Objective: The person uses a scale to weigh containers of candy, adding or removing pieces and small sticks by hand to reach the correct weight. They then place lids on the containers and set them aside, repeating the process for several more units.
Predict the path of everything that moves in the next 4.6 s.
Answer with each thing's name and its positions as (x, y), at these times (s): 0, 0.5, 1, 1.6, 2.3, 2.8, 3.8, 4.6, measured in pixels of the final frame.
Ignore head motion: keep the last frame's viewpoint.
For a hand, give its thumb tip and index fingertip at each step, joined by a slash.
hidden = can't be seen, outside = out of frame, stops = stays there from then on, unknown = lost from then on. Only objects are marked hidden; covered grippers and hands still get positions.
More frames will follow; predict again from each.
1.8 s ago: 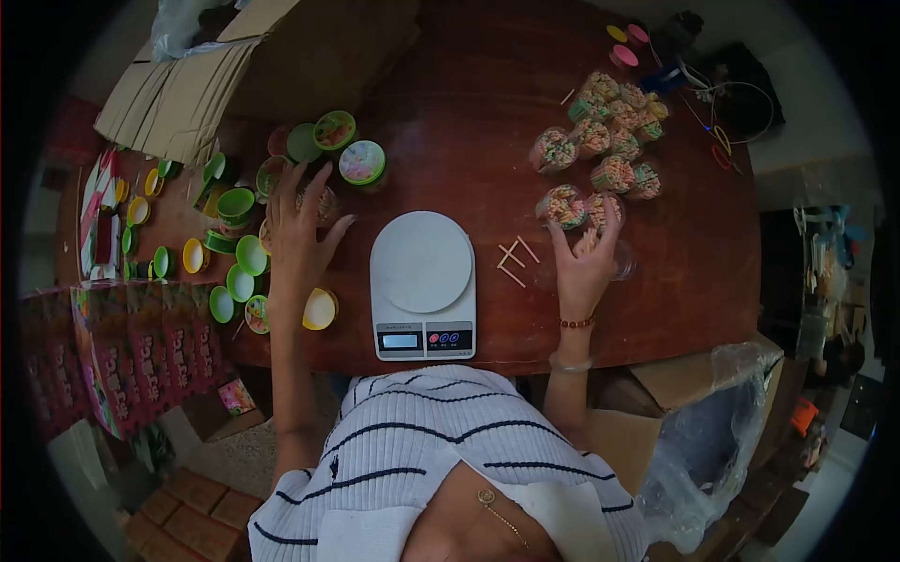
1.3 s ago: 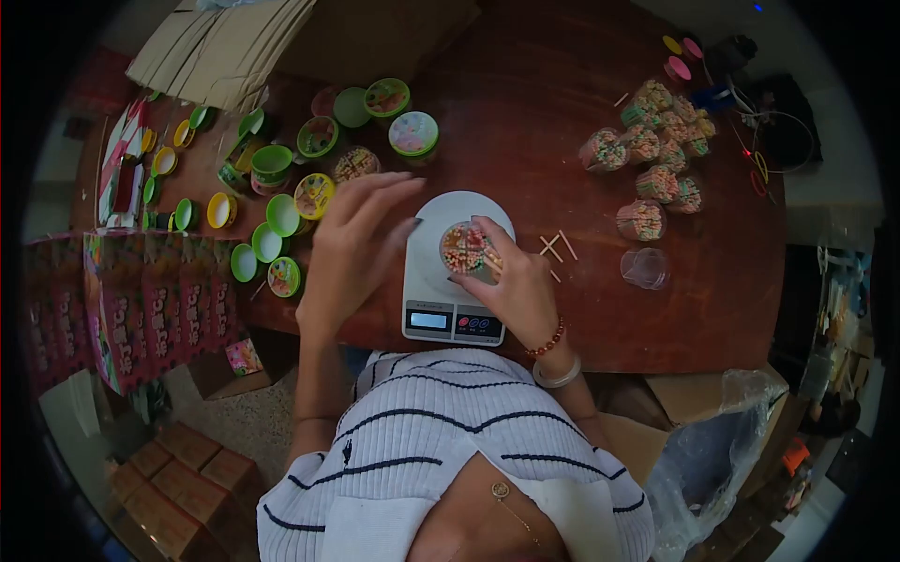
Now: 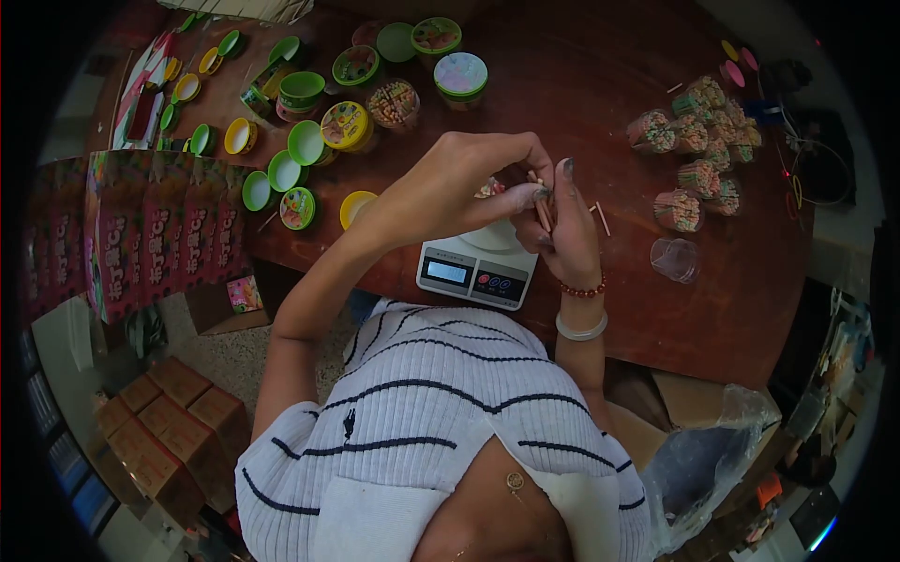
clear cup of candy sticks: (488, 192) (488, 192) (492, 192) (492, 193) (422, 173) (381, 164) stops
bunch of candy sticks: (541, 201) (555, 186) (527, 222) (527, 223) (572, 206) (567, 211) (574, 231) hidden
left hand: (538, 195)/(541, 176) (525, 150)/(530, 138) (424, 175)/(423, 160) (451, 221)/(468, 203) (558, 225)/(591, 185) (539, 204)/(549, 189) (494, 203)/(536, 183) (453, 193)/(479, 155)
right hand: (566, 159)/(504, 176) (596, 173)/(524, 171) (471, 226)/(507, 161) (472, 223)/(506, 164) (501, 211)/(585, 124) (492, 228)/(561, 115) (508, 231)/(536, 168) (553, 277)/(549, 285)

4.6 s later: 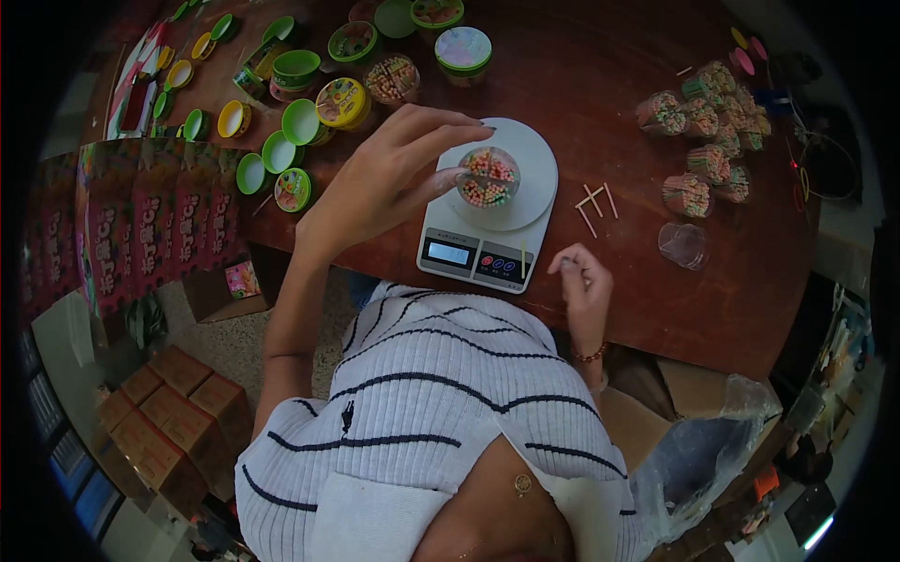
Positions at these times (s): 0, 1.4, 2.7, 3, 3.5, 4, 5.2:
clear cup of candy sticks: (660, 114) (632, 133) (503, 137) (503, 137) (505, 150) (507, 162) (502, 162)
bunch of candy sticks: hidden (642, 269) (615, 182) (623, 183) (589, 149) (445, 122) hidden
left hand: (455, 170)/(484, 129) (606, 160)/(638, 107) (603, 202)/(618, 170) (611, 199)/(617, 175) (596, 174)/(596, 159) (451, 134)/(453, 115) (516, 146)/(536, 125)
right hand: (560, 259)/(556, 268) (654, 256)/(642, 268) (715, 179)/(660, 98) (709, 181)/(653, 94) (665, 133)/(630, 70) (486, 186)/(524, 131) (583, 222)/(605, 202)

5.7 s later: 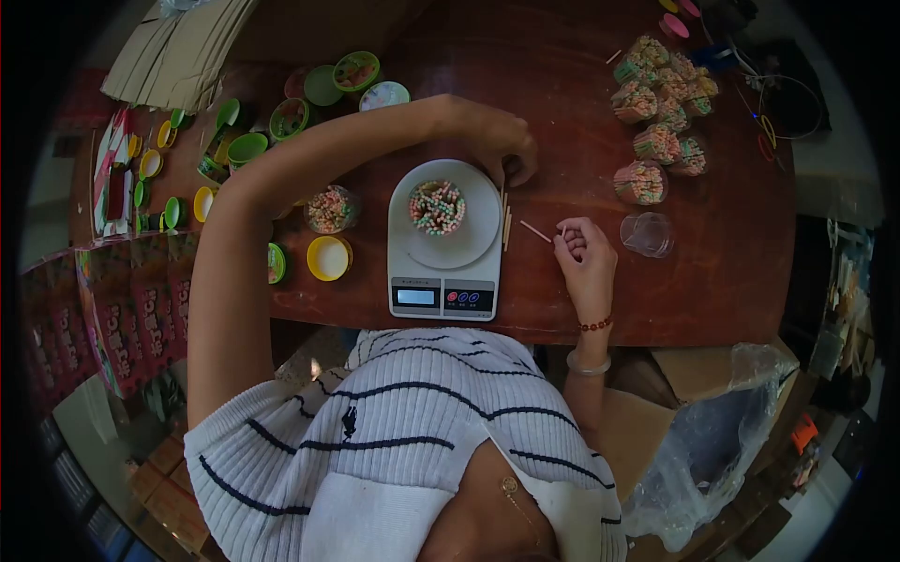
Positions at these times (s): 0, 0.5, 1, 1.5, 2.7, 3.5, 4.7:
few loose candy sticks: (506, 218) (506, 218) hidden hidden hidden (531, 236) (447, 168)
left hand: (499, 183)/(515, 181) (462, 139)/(458, 132) (432, 196)/(446, 173) (398, 211)/(398, 195) (365, 205)/(377, 188) (350, 197)/(359, 176) (413, 175)/(414, 163)
right hand: (555, 239)/(560, 225) (549, 229)/(556, 221) (463, 196)/(462, 181) (434, 185)/(423, 166) (440, 192)/(416, 162) (542, 239)/(543, 229) (447, 182)/(446, 167)

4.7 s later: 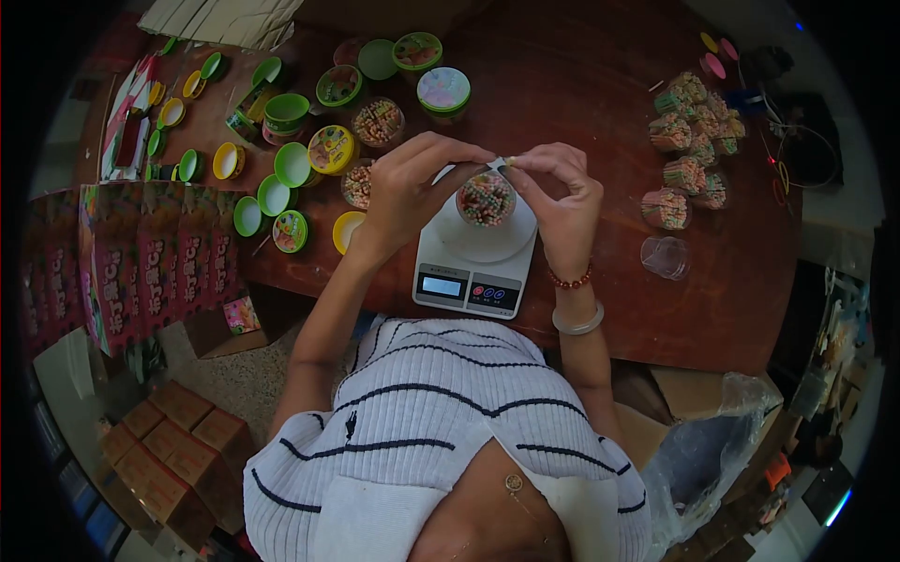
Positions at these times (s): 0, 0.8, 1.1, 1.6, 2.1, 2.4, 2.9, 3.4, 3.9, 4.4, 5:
clear cup of candy sticks: (485, 198) (485, 198) (485, 198) (485, 198) (485, 198) (495, 211) (453, 181) (412, 154) (378, 133) stops
clear cup of candy sticks: (665, 208) (665, 208) (665, 208) (665, 208) (665, 208) (665, 208) (665, 208) (599, 197) (508, 186) stops
few loose candy sticks: (503, 163) (504, 184) (502, 183) hidden hidden hidden hidden hidden hidden hidden hidden
pink candy stick: hidden hidden hidden hidden (563, 240) (563, 240) (563, 240) (563, 240) (568, 239) (589, 212) (583, 186)
left hand: (475, 164)/(481, 151) (468, 177)/(476, 166) (471, 181)/(478, 169) (465, 186)/(490, 150) (452, 176)/(480, 124) (498, 237)/(536, 191) (410, 159)/(423, 115) (447, 143)/(467, 91) (385, 154)/(397, 117) (376, 152)/(394, 118) (502, 231)/(539, 174)
right hand: (505, 176)/(508, 162) (510, 198)/(512, 184) (512, 195)/(513, 182) (525, 197)/(525, 173) (592, 204)/(591, 185) (588, 198)/(583, 185) (519, 134)/(536, 95) (586, 217)/(625, 171) (578, 249)/(592, 235) (602, 226)/(604, 223) (604, 198)/(604, 192)

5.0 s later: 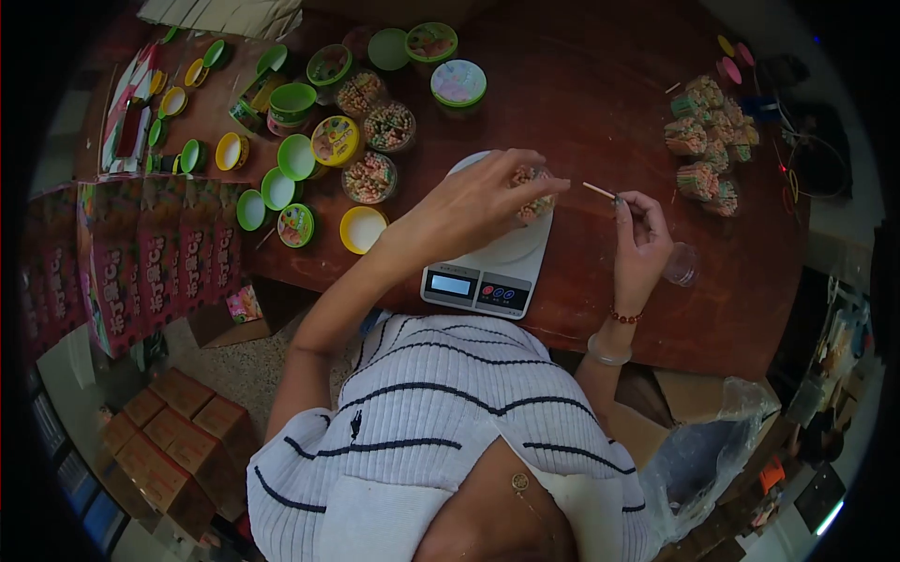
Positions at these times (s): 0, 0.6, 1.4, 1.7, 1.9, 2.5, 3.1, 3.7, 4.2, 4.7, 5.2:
clear cup of candy sticks: (529, 191) (456, 136) (445, 131) stops
clear cup of candy sticks: (720, 195) (720, 195) (519, 203) stops
pink candy stick: (599, 190) (755, 265) hidden hidden hidden hidden hidden hidden hidden hidden hidden
left hand: (517, 233)/(558, 178) (458, 148)/(488, 104) (580, 147)/(599, 118) (550, 199)/(577, 176) (580, 211)/(599, 188) (513, 185)/(530, 174) (511, 202)/(521, 187) outside outside outside outside
right hand: (620, 203)/(620, 197) (774, 264)/(770, 252) (522, 233)/(540, 174) (575, 185)/(575, 129) (664, 169)/(599, 108) (672, 164)/(631, 127) (660, 159)/(623, 128) (636, 203)/(612, 188) (639, 207)/(607, 193) (634, 204)/(603, 191) (690, 119)/(623, 56)

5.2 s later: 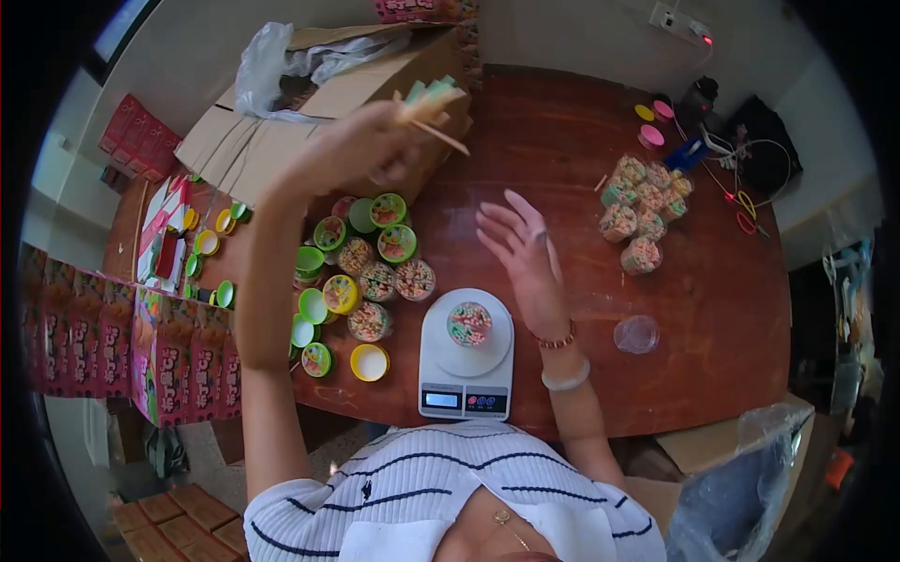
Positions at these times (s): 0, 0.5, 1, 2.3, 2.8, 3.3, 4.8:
handful of green and yellow candy sticks: (429, 104) (578, 269) (575, 287) (510, 325) (529, 319) (537, 324) (576, 326)
left hand: (418, 129)/(416, 154) (566, 269)/(561, 266) (520, 245)/(527, 245) (474, 319)/(486, 302) (474, 323)/(488, 302) (521, 312)/(527, 299) (431, 282)/(437, 264)
right hand: (548, 223)/(507, 194) (596, 251)/(588, 248) (585, 260)/(575, 262) (472, 335)/(488, 289) (490, 332)/(509, 285) (499, 333)/(514, 300) (557, 314)/(546, 306)

